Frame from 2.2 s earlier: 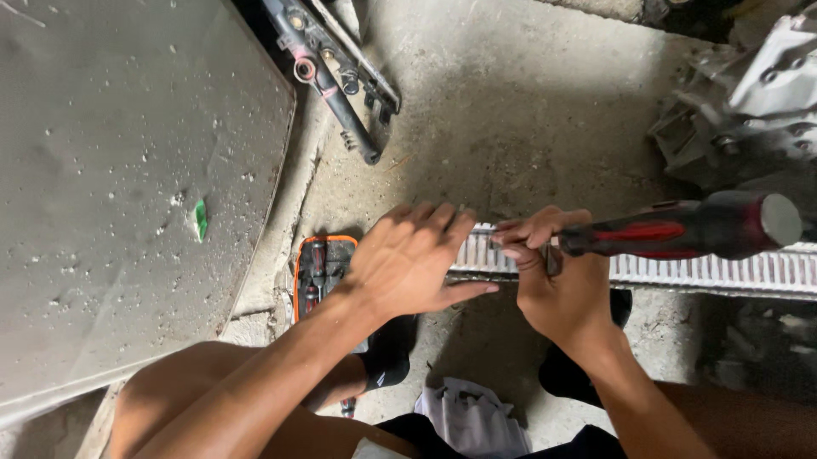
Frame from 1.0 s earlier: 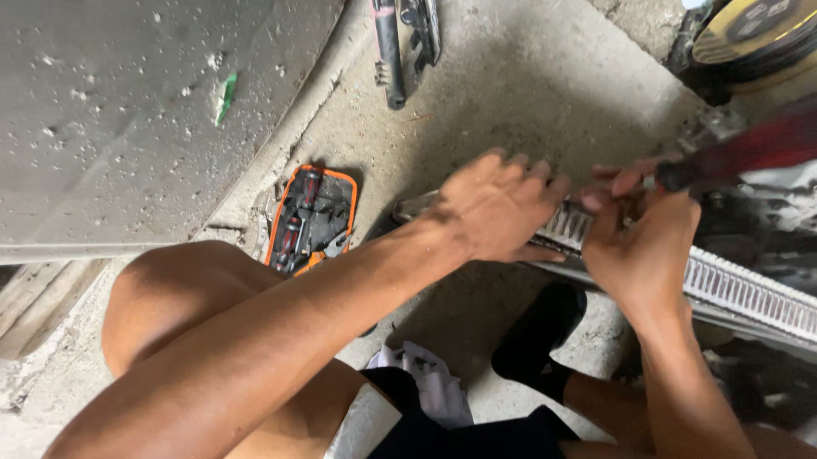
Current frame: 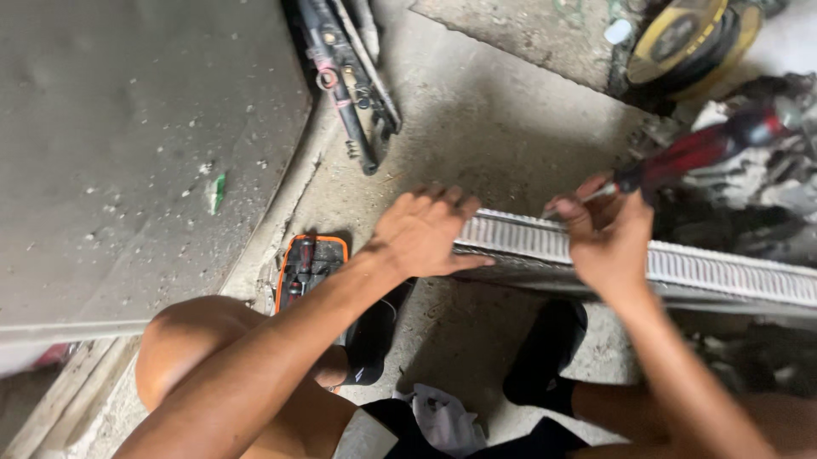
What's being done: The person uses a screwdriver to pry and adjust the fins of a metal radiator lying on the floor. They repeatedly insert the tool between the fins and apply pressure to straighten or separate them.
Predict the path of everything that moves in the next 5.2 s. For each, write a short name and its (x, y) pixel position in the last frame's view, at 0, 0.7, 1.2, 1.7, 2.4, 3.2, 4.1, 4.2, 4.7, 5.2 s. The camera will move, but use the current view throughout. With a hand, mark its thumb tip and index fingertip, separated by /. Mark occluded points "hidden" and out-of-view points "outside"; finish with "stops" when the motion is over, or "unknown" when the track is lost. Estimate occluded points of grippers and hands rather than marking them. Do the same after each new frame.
red and black screwdriver: (677, 161) (782, 155) (645, 174) (575, 166) (562, 163) (609, 144) (584, 136) (586, 132) (565, 121) (560, 133)
metal radiator core: (600, 259) (639, 263) (641, 274) (622, 261) (602, 252) (618, 250) (609, 252) (609, 254) stops
left hand: (487, 263)/(469, 201) (457, 207)/(441, 182) (405, 176)/(411, 175) (412, 178)/(418, 175) (423, 178)/(424, 178) (426, 180)/(427, 179) (427, 179)/(428, 180) (426, 179)/(428, 179) (426, 180)/(427, 180) (422, 184)/(425, 184)
right hand: (561, 196)/(583, 185) (639, 210)/(662, 204) (550, 224)/(575, 214) (504, 211)/(521, 204) (498, 202)/(508, 200) (505, 187)/(520, 191) (506, 196)/(526, 190) (507, 195)/(528, 188) (503, 182)/(517, 178) (498, 196)/(512, 187)

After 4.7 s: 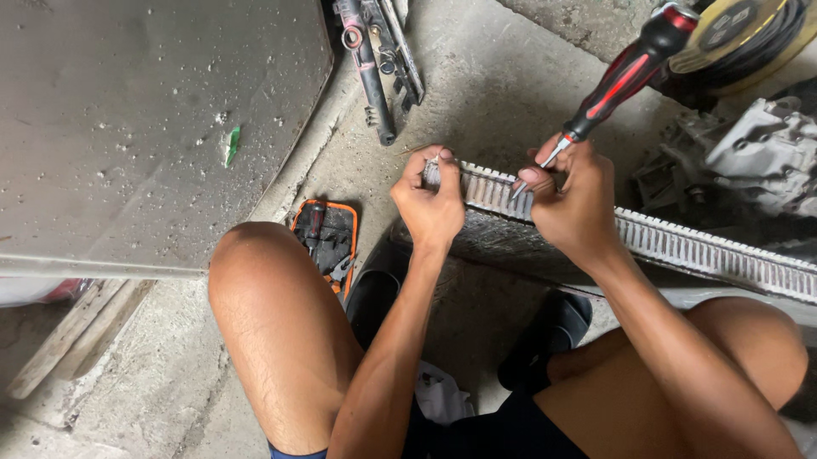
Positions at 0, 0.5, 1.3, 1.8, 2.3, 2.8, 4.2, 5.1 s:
red and black screwdriver: (605, 101) (598, 114) (606, 124) (601, 114) (596, 158) (711, 129) (601, 173) (603, 163)
metal radiator core: (625, 242) (624, 247) (631, 248) (622, 247) (616, 248) (597, 243) (617, 250) (630, 237)
left hand: (446, 153)/(448, 154) (442, 158)/(445, 158) (437, 160)/(440, 161) (437, 161)/(441, 163) (438, 163)/(442, 165) (439, 165)/(443, 166) (500, 248)/(471, 181) (504, 229)/(475, 164)
right hand: (528, 163)/(544, 159) (521, 176)/(538, 168) (519, 173)/(542, 169) (516, 170)/(535, 166) (514, 190)/(531, 190) (585, 150)/(608, 148) (521, 197)/(532, 197) (527, 179)/(541, 181)

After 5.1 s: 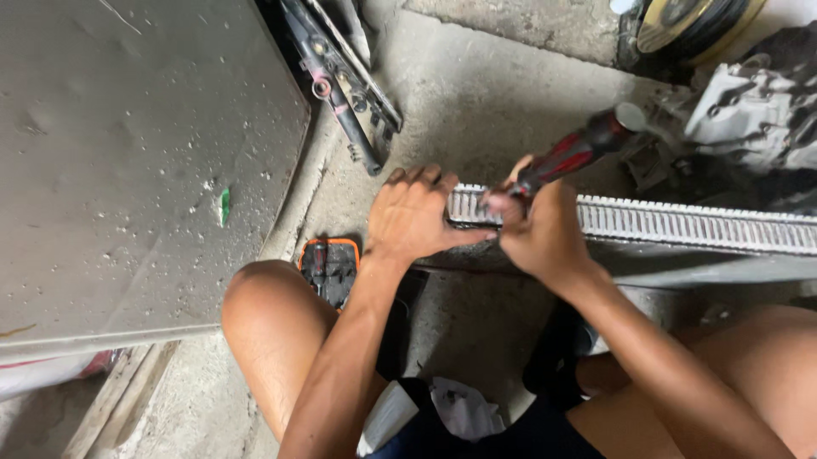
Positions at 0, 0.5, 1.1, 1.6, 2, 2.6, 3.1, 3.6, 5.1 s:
red and black screwdriver: (558, 162) (564, 188) (546, 187) (577, 191) (581, 194) (595, 207) (588, 204) (561, 184) (585, 193)
metal radiator core: (606, 226) (605, 231) (595, 230) (592, 235) (591, 234) (591, 235) (588, 238) (580, 234) (580, 234)
left hand: (485, 239)/(447, 183) (487, 241)/(450, 183) (486, 243)/(448, 186) (484, 255)/(445, 197) (482, 246)/(443, 194) (479, 250)/(442, 197) (480, 256)/(442, 199) (475, 252)/(440, 201) (485, 261)/(443, 206)
right hand: (492, 189)/(505, 189) (500, 209)/(505, 214) (497, 208)/(507, 210) (496, 201)/(516, 201) (493, 201)/(512, 202) (505, 211)/(535, 204) (499, 208)/(527, 205) (483, 201)/(505, 201) (496, 199)/(522, 195)

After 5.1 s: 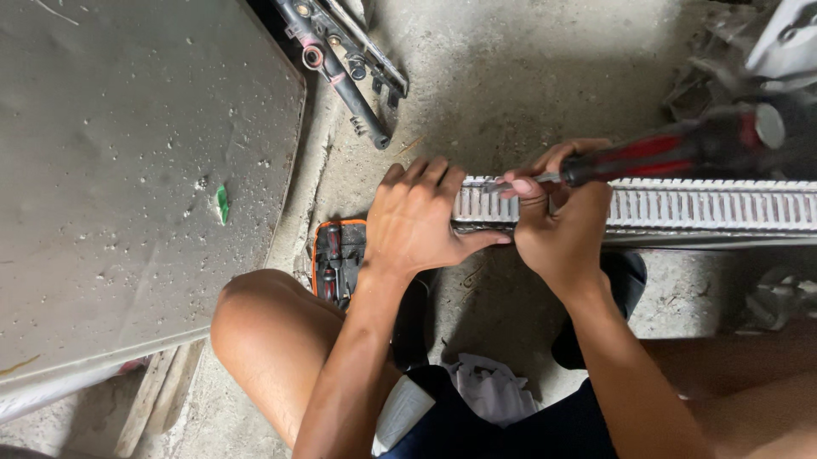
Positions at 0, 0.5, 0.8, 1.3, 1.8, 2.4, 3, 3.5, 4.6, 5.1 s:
red and black screwdriver: (625, 161) (621, 173) (586, 168) (586, 126) (608, 109) (612, 138) (624, 170) (596, 155) (584, 76) (635, 101)
metal radiator core: (619, 209) (617, 213) (616, 212) (629, 209) (638, 211) (632, 214) (633, 219) (623, 215) (649, 207) (652, 210)
left hand: (506, 244)/(455, 184) (502, 242)/(454, 189) (498, 236)/(457, 186) (510, 237)/(465, 180) (516, 237)/(469, 175) (511, 240)/(466, 176) (510, 239)/(461, 177) (506, 239)/(461, 181) (521, 231)/(475, 169) (519, 237)/(475, 171)
right hand: (516, 173)/(547, 167) (519, 187)/(543, 174) (516, 192)/(528, 184) (512, 166)/(531, 162) (533, 164)/(545, 151) (523, 175)/(543, 158) (531, 186)/(557, 167) (518, 176)/(536, 169) (518, 150)/(530, 139) (540, 156)/(553, 140)

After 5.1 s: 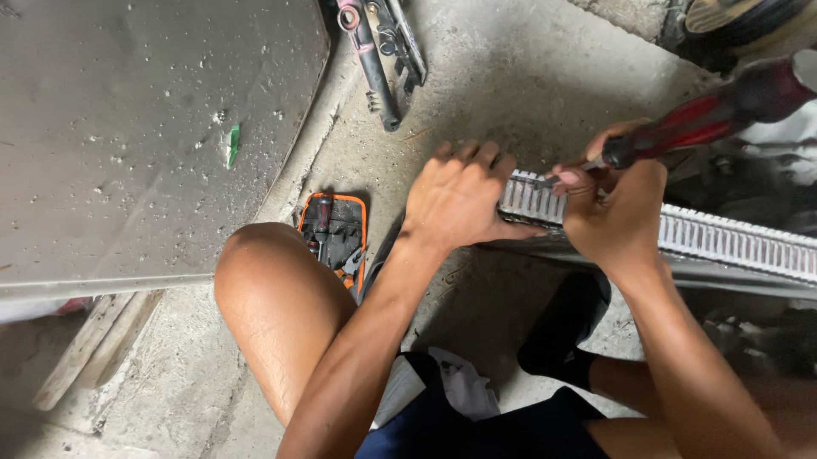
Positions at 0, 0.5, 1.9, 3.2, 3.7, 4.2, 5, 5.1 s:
red and black screwdriver: (677, 133) (633, 119) (671, 143) (671, 158) (702, 142) (697, 191) (685, 232) (706, 232)
metal radiator core: (664, 235) (654, 234) (655, 234) (662, 236) (673, 239) (669, 251) (606, 238) (592, 234)
left hand: (533, 239)/(503, 169) (534, 242)/(503, 173) (541, 238)/(509, 169) (544, 243)/(518, 164) (536, 244)/(507, 171) (514, 269)/(476, 201) (517, 267)/(473, 196) (519, 264)/(475, 192)
right hand: (574, 166)/(593, 153) (558, 164)/(578, 160) (574, 171)/(589, 174) (585, 176)/(601, 159) (595, 169)/(624, 158) (588, 202)/(615, 192) (582, 233)/(618, 217) (612, 229)/(667, 205)

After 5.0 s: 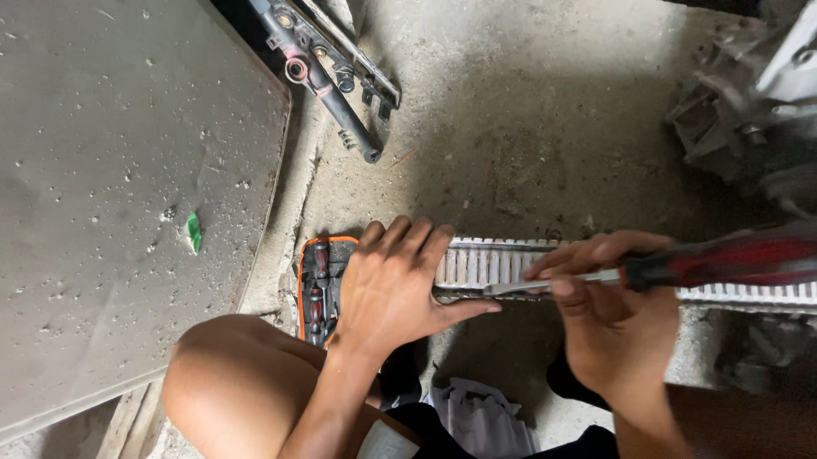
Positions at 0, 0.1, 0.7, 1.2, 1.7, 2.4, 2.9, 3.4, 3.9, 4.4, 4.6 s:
red and black screwdriver: (677, 268) (700, 270) outside (636, 254) (595, 222) (529, 167) (586, 248) (565, 174) (576, 236) (528, 305) (512, 237)
metal radiator core: (594, 270) (576, 268) (590, 269) (677, 272) (618, 259) (605, 256) (639, 270) (587, 260) (637, 271) (637, 263) (611, 265)
left hand: (496, 315)/(440, 241) (498, 311)/(441, 235) (488, 300)/(449, 222) (476, 283)/(460, 233) (468, 255)/(462, 240) (477, 261)/(469, 239) (483, 276)/(472, 242) (465, 266)/(461, 248) (477, 280)/(470, 250) (448, 273)/(446, 252) (453, 272)/(449, 253)
right hand: (557, 276)/(594, 255) (588, 272)/(646, 240) (774, 269)/(736, 207) (556, 222)/(574, 210) (567, 230)/(522, 211) (566, 123)/(513, 172) (665, 235)/(568, 221) (510, 138)/(494, 176) (526, 205)/(518, 229) (436, 294)/(476, 264) (452, 235)/(460, 239)

